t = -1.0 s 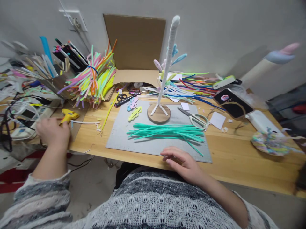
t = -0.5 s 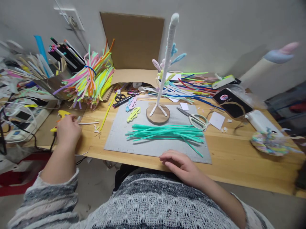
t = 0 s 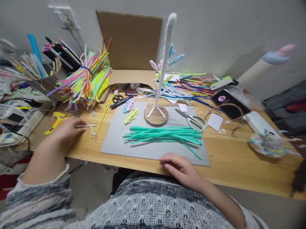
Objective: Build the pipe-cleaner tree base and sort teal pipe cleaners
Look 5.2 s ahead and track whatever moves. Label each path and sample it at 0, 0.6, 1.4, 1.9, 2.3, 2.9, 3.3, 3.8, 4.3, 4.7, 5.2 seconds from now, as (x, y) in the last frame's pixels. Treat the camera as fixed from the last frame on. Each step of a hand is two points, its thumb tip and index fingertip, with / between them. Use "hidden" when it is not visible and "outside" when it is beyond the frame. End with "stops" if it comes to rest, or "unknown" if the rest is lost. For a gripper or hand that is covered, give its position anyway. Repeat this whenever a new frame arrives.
white pipe cleaner: (84, 126) (89, 116) (92, 110) (85, 116) stops
yellow pipe cleaner: (105, 113) (105, 113) (105, 113) (105, 113) (105, 113) (105, 113) (106, 110) (110, 104) (109, 109) (109, 109) (111, 105)
left hand: (87, 127)/(85, 126) (87, 112)/(85, 111) (95, 113)/(93, 113) (93, 128)/(93, 128) (101, 134)/(97, 134) unknown

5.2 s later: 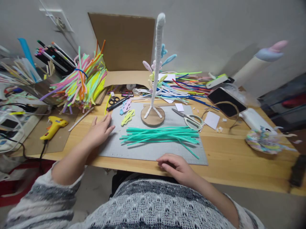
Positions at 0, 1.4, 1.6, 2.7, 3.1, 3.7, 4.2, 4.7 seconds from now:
white card: (212, 120) (212, 120) (212, 120) (212, 120) (212, 120) (211, 118) (225, 113) (224, 116)
brown strip loop: (227, 111) (227, 111) (227, 111) (227, 111) (227, 111) (227, 111) (210, 105) (213, 105)
left hand: (114, 126)/(113, 116) (106, 126)/(105, 128) (104, 133)/(102, 135) unknown
right hand: (163, 165)/(157, 164) (162, 166)/(156, 165) (162, 167)/(157, 165) (161, 166)/(156, 165) (225, 126)/(223, 127) (204, 123)/(209, 111) (234, 103)/(214, 107) (233, 107)/(228, 113)

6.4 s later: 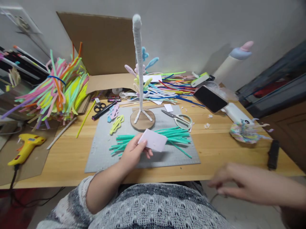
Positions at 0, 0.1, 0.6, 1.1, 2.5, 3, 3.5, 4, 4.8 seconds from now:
white card: (153, 141) (156, 143) (155, 142) (154, 140) (196, 101) (195, 96) (193, 98) (206, 119) (210, 109)
white-handled scissors: (178, 118) (178, 118) (171, 112) (162, 106) stops
left hand: (148, 139)/(151, 140) (152, 142)/(154, 142) (151, 141)/(154, 141) (153, 144)/(156, 140) (155, 149)/(158, 144) (155, 150)/(158, 146) (155, 151)/(158, 147) stops
right hand: (213, 176)/(204, 174) (203, 146)/(196, 146) (177, 115)/(174, 112) (160, 138)/(152, 135) (200, 102)/(196, 100) (200, 97)/(197, 94) (194, 102)/(192, 100) (212, 119)/(209, 115) (213, 111)/(211, 110)

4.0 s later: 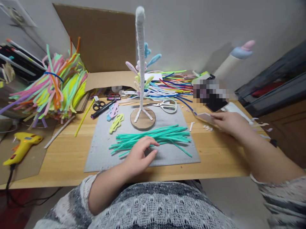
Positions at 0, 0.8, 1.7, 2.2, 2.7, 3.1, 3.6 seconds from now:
white card: (206, 118) (210, 109) (196, 95) (201, 106) (204, 101) (189, 100) hidden
right hand: (212, 118)/(209, 114) (214, 110)/(211, 109) (199, 97)/(197, 95) (198, 105)/(201, 107) (207, 99)/(204, 100) (191, 96)/(190, 96) unknown

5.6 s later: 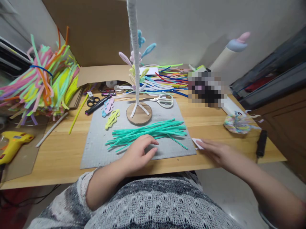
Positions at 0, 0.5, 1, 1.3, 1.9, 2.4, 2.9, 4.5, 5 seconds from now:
white card: (198, 144) (214, 140) (200, 116) (191, 102) (191, 120) (187, 115) (234, 181) (204, 120) (204, 126)
right hand: (208, 150)/(195, 142) (225, 146)/(209, 139) unknown

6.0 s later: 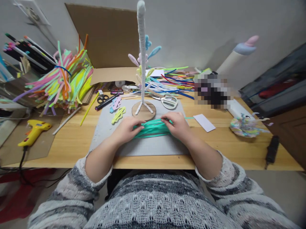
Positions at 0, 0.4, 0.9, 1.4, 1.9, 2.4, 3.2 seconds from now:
teal pipe cleaner: (165, 120) (162, 114) (161, 113) (176, 115) (182, 109) (203, 111) (164, 156)
teal pipe cleaner: hidden hidden hidden hidden (152, 120) (151, 80) (133, 163)
left hand: (144, 128)/(146, 124) (135, 117)/(135, 118) (138, 116)/(137, 118) (144, 129)/(143, 126) (141, 123)/(142, 123) (133, 119)/(136, 119) (147, 123)/(147, 120)
right hand: (162, 120)/(160, 121) (169, 115)/(166, 115) (169, 113)/(166, 112) (169, 115)/(165, 113) (179, 108)/(175, 104) (204, 98)/(201, 101) (147, 130)/(148, 130)

